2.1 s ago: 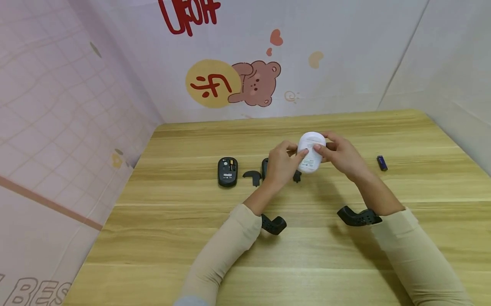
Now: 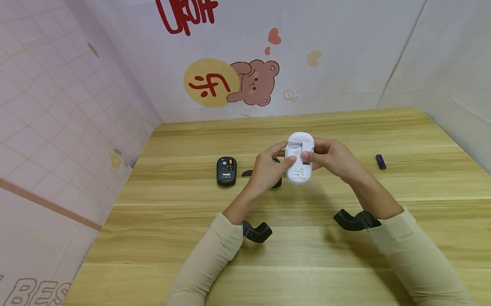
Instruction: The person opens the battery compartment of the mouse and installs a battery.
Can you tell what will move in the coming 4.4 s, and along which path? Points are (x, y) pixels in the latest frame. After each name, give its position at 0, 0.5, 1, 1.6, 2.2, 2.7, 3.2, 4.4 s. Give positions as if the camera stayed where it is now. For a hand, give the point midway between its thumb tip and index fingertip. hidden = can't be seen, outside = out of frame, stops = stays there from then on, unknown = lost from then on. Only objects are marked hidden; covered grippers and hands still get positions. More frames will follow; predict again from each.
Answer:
white battery cover: (304, 139) (307, 135) (307, 131) (309, 125) (325, 122) (346, 129) (352, 142) (344, 165)
right hand: (301, 151) (305, 149) (307, 146) (308, 138) (324, 136) (344, 140) (353, 153) (352, 177)

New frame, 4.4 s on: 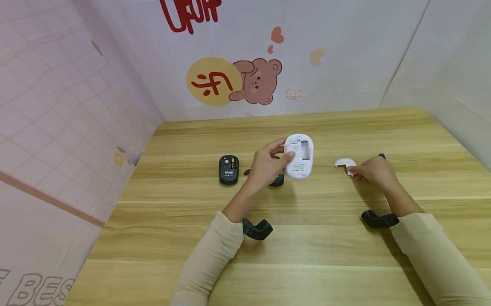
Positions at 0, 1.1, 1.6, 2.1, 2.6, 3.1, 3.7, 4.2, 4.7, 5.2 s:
dark blue AA battery: (383, 156) (383, 156) (383, 156) (382, 160) (382, 159) (375, 152) (360, 148) (350, 145) (342, 147) (335, 149)
right hand: (354, 176) (388, 152) (387, 152) (383, 159) (382, 160) (374, 153) (358, 149) (349, 145) (341, 143) (333, 141)

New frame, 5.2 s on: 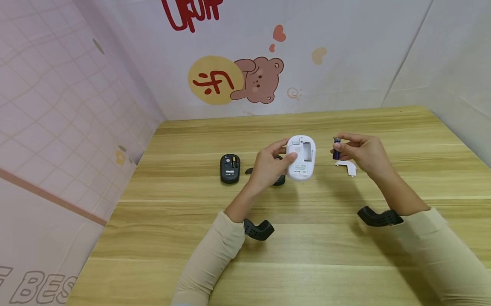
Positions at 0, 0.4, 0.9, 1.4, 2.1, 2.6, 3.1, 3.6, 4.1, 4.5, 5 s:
dark blue AA battery: (337, 149) (331, 144) (321, 138) (313, 141) (311, 151) stops
right hand: (335, 140) (330, 135) (325, 130) (316, 135) (311, 142) stops

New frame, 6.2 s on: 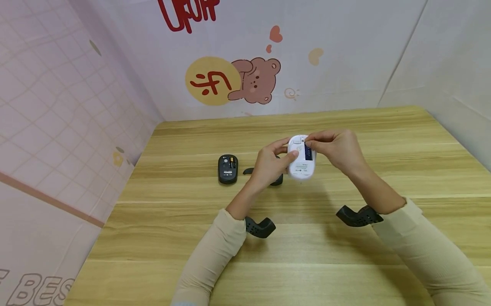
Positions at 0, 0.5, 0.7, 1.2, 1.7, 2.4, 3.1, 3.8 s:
white wireless mouse: (302, 157) (305, 158) (310, 160) (314, 160) (319, 160) (321, 166) (321, 168) (324, 170)
dark blue AA battery: (308, 151) (312, 153) (317, 153) (320, 153) (324, 154) (326, 160) stops
left hand: (297, 146) (302, 147) (307, 148) (311, 148) (314, 152) (317, 157) (316, 156) (319, 170)
right hand: (308, 142) (316, 130) (319, 127) (322, 122) (323, 123) (326, 124) (360, 110) (371, 110)

